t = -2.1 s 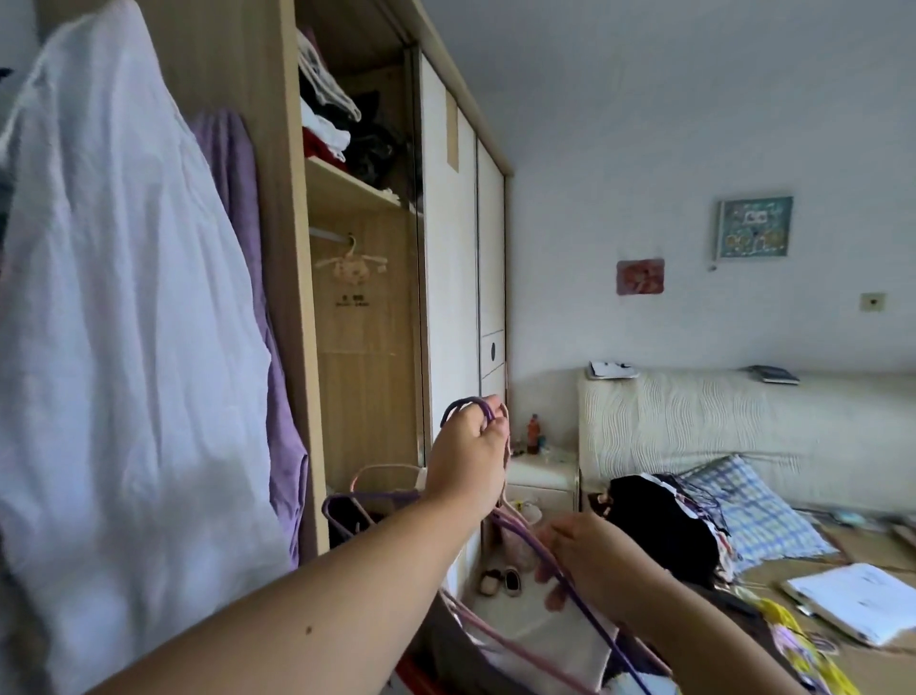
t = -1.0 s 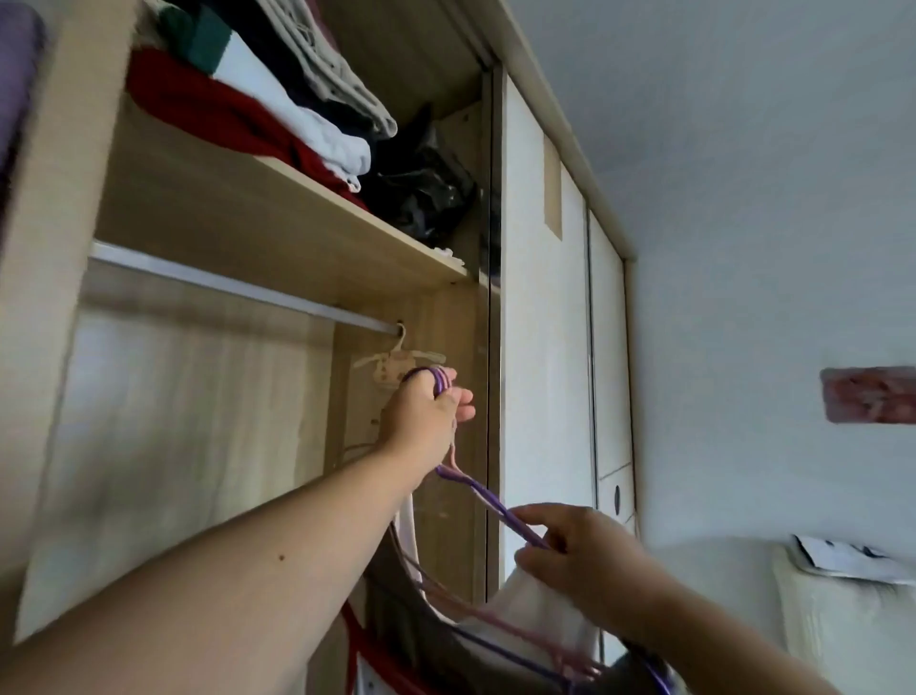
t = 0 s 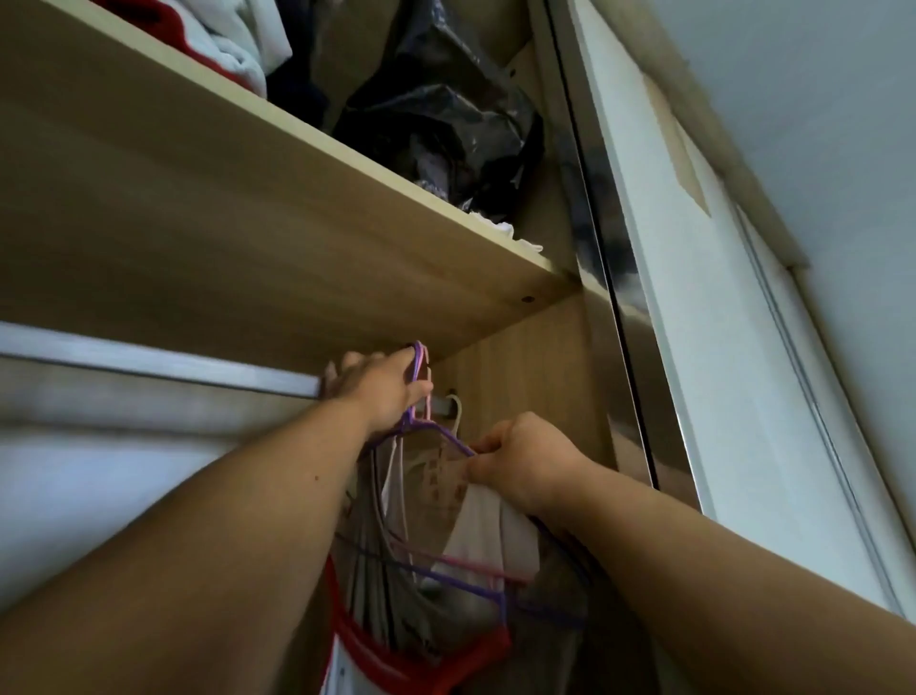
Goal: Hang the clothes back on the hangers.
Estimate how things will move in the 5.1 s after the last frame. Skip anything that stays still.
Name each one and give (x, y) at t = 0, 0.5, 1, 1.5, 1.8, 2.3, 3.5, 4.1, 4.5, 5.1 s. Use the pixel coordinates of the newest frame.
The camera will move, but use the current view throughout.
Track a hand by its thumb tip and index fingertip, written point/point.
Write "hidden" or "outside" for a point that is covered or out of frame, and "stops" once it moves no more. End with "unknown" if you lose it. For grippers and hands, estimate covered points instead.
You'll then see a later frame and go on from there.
tank tops on purple and pink hangers: (437, 573) (428, 567) (420, 601) outside stops
left hand: (429, 381)/(413, 359) (426, 411)/(393, 372) (413, 429)/(394, 365) (635, 653)/(635, 534) unknown
right hand: (452, 464)/(452, 469) (440, 482)/(433, 485) (425, 499)/(449, 472) (621, 672)/(609, 535) unknown

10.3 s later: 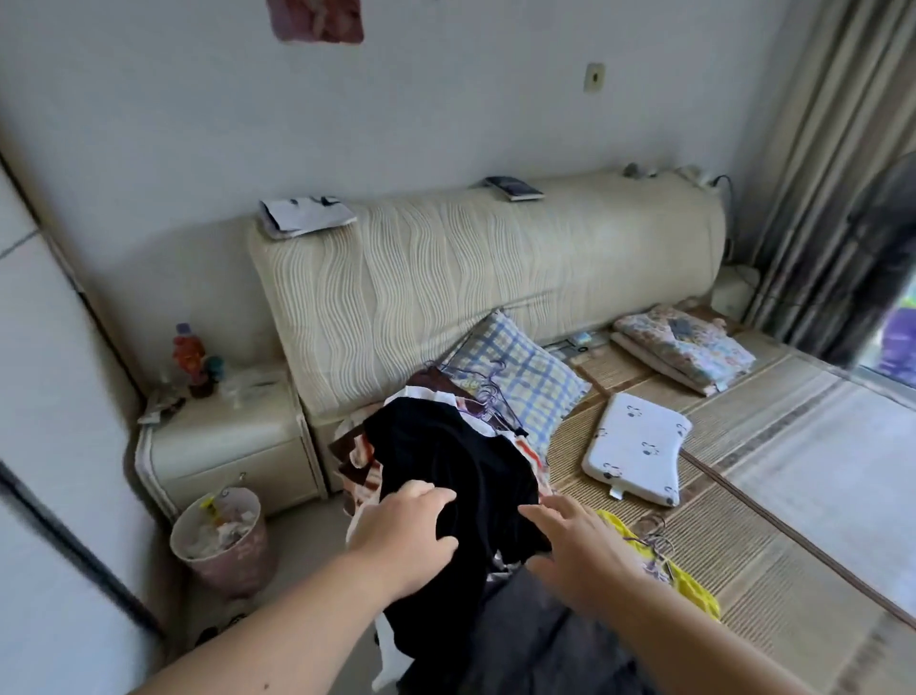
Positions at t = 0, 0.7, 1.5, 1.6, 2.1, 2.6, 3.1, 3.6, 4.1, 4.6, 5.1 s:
black, striped and floral shirts on hangers: (451, 494) (451, 494) (451, 494) (451, 494) (447, 437) (455, 436) (458, 434) (462, 433) (456, 438) (461, 422) (435, 391)
left hand: (455, 533)/(455, 484) (425, 408)/(431, 393) (474, 415)/(476, 408) (472, 419)/(473, 411) (481, 407)/(483, 394) (477, 398)/(481, 394) (498, 394)/(493, 386) (500, 383)/(508, 377) (493, 382)/(498, 381) (483, 373)/(490, 373) (448, 328)/(455, 325)
right hand: (524, 549)/(516, 493) (475, 426)/(489, 403) (489, 429)/(507, 417) (487, 435)/(504, 425) (492, 427)/(500, 421) (493, 415)/(500, 419) (490, 412)/(495, 412) (494, 421)/(485, 417) (508, 423)/(505, 423) (495, 404)/(492, 407) (466, 384)/(463, 386)

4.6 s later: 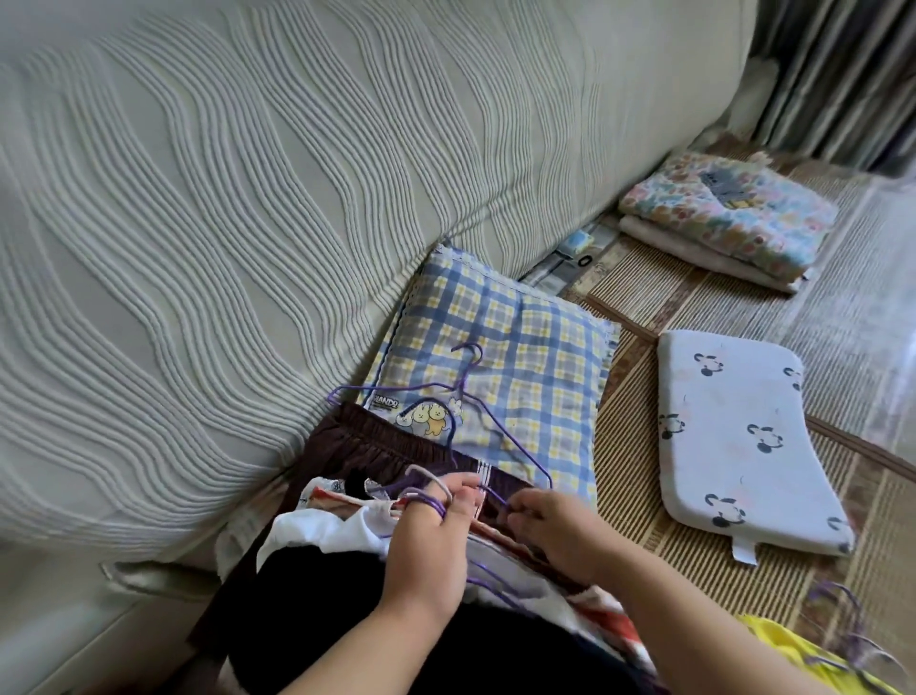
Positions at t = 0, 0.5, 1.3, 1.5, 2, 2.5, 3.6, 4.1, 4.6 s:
black, striped and floral shirts on hangers: (444, 623) outside hidden hidden hidden hidden hidden hidden hidden
left hand: (464, 482)/(483, 481) (253, 691)/outside unknown
right hand: (507, 518)/(501, 524) outside unknown

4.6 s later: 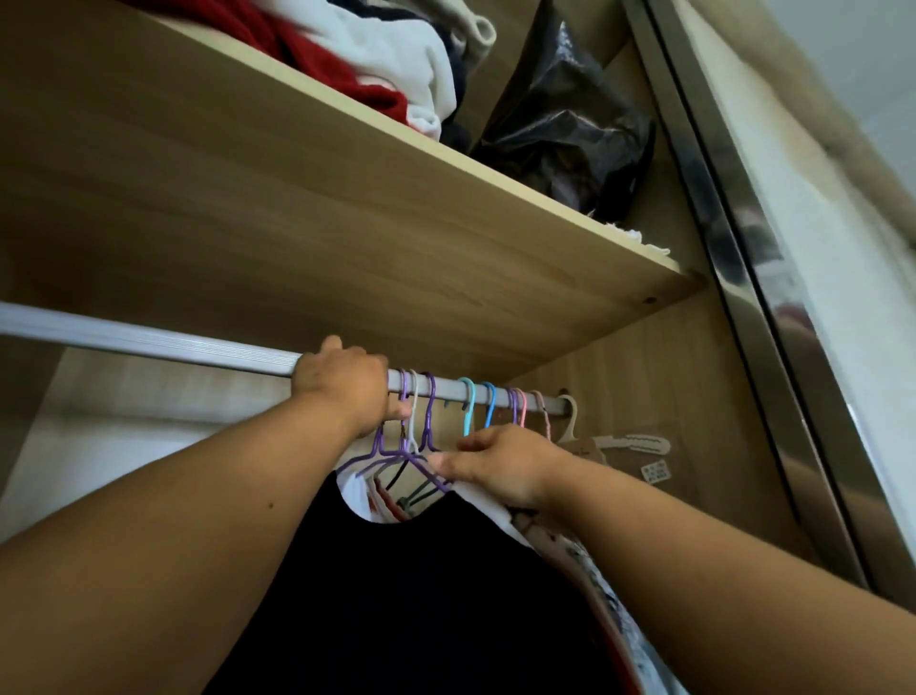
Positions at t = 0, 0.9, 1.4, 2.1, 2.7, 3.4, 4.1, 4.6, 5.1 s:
black, striped and floral shirts on hangers: (429, 602) hidden hidden hidden hidden hidden hidden hidden outside

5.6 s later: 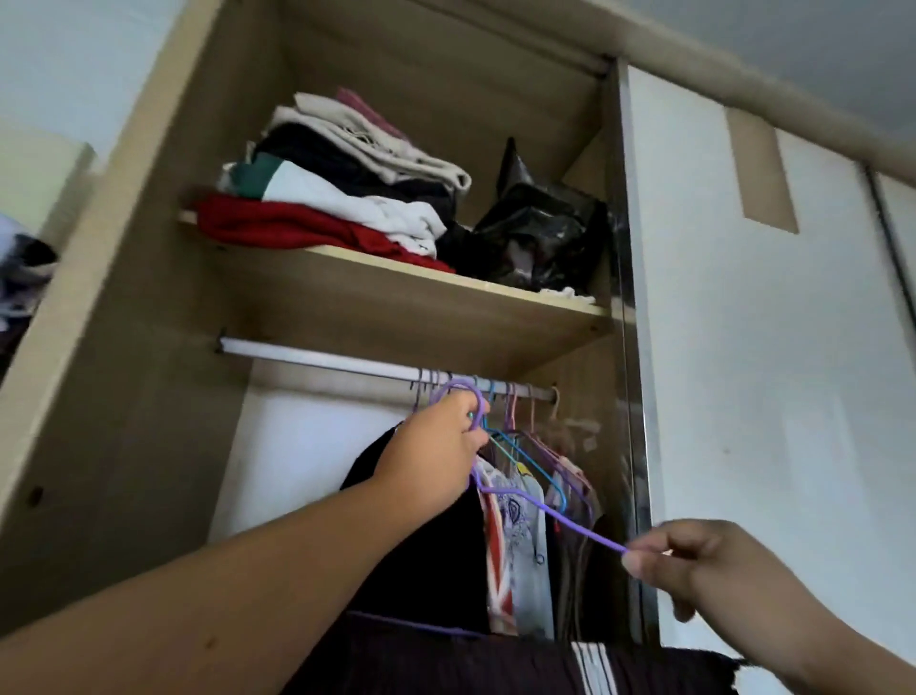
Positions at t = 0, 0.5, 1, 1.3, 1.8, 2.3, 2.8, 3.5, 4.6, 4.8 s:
brown striped shorts on purple hanger: (508, 662) (402, 512) (398, 506) (386, 521) (397, 514) hidden hidden hidden hidden hidden
left hand: (479, 427)/(485, 425) (397, 360)/(403, 355) (399, 380)/(400, 358) (395, 384)/(396, 352) (715, 616)/(746, 543) unknown
right hand: (616, 569)/(622, 577) (429, 428)/(427, 436) (410, 427)/(408, 433) (409, 428)/(412, 433) (701, 633)/(724, 563) unknown

